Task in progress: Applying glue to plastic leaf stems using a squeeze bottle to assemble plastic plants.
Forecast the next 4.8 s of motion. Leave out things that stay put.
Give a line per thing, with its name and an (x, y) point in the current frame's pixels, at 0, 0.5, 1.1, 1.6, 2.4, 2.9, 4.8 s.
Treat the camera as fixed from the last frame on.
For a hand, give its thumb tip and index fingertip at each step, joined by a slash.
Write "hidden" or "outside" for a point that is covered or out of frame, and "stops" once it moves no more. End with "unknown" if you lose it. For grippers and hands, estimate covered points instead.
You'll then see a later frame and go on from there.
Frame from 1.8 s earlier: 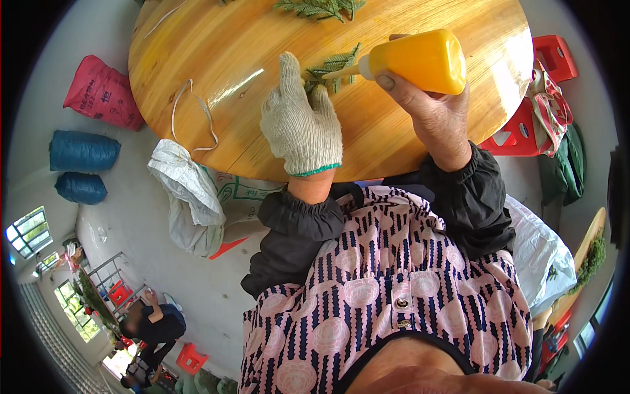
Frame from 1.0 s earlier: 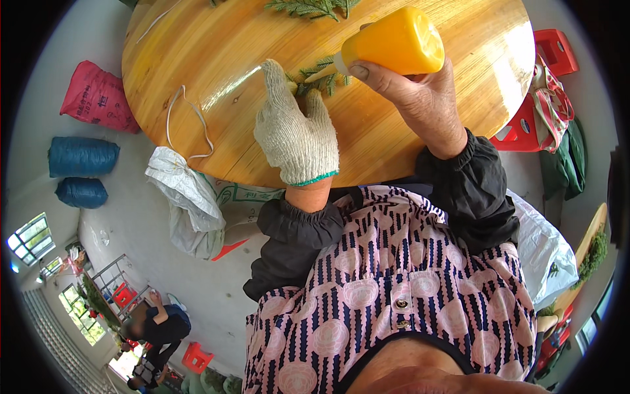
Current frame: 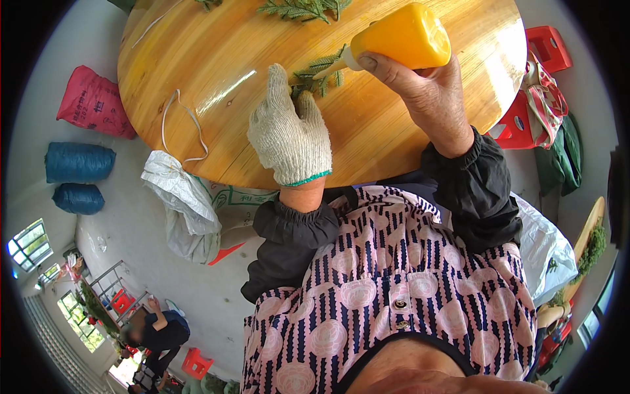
yellow squeeze glue bottle: (399, 39) (416, 45) (412, 51) (433, 54) (476, 63) (486, 66) outside
green plastic leaf sprig: (317, 76) (323, 81) (322, 80) (321, 77) (317, 75) (167, 218) hidden
left hand: (302, 96)/(277, 69) (303, 95)/(280, 68) (328, 92)/(297, 55) (324, 93)/(297, 57) (311, 82)/(302, 53) (173, 225)/(160, 219) (243, 68)/(220, 47)
right hand: (369, 64)/(373, 39) (387, 66)/(392, 40) (381, 73)/(386, 43) (405, 73)/(411, 45) (475, 58)/(469, 49) (487, 60)/(477, 46) outside

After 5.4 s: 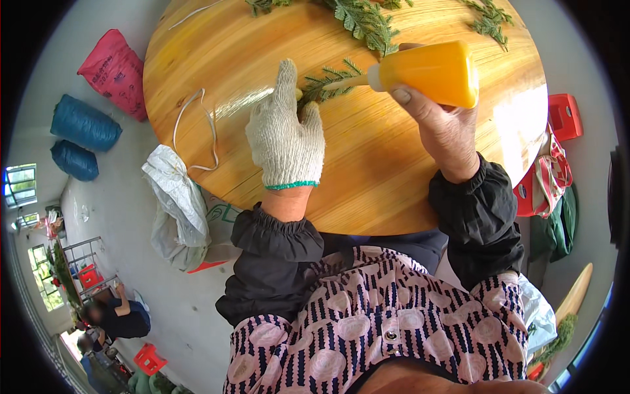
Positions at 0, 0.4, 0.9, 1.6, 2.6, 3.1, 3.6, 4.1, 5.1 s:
yellow squeeze glue bottle: (428, 73) (415, 76) (411, 72) (427, 59) (460, 52) (469, 49) (503, 52) (496, 55) (433, 52)
green plastic leaf sprig: (327, 85) (328, 83) (326, 84) (324, 84) (341, 78) (335, 78) (270, 32) (262, 33) (246, 38)
green plastic leaf sprig: (356, 18) (356, 18) (356, 18) (356, 18) (356, 18) (356, 18) (356, 18) (313, 20) (333, 79)
left hand: (307, 107)/(288, 64) (295, 109)/(286, 65) (295, 109)/(286, 66) (290, 108)/(287, 66) (327, 89)/(312, 55) (317, 89)/(304, 56) (253, 28)/outside (282, 19)/outside (311, 105)/(296, 65)
right hand: (392, 91)/(395, 54) (375, 96)/(386, 65) (373, 93)/(384, 59) (391, 76)/(393, 54) (428, 63)/(429, 46) (444, 54)/(444, 41) (491, 37)/(485, 36) (485, 33)/(480, 34) (403, 62)/(410, 24)

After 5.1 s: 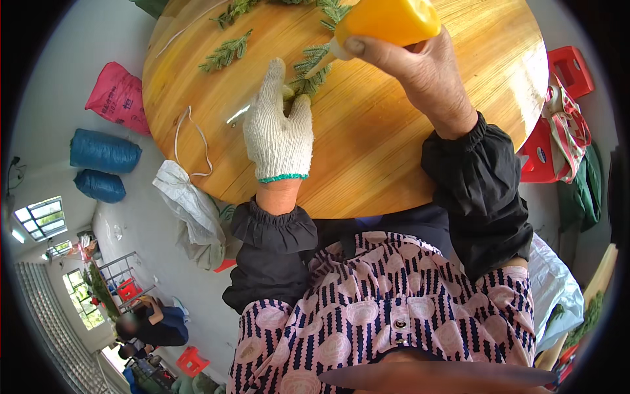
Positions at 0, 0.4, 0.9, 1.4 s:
yellow squeeze glue bottle: (386, 21) (380, 25) (395, 11) (414, 1)
right hand: (354, 39)/(357, 0) (347, 56)/(348, 31) (365, 21)/outside (386, 7)/outside

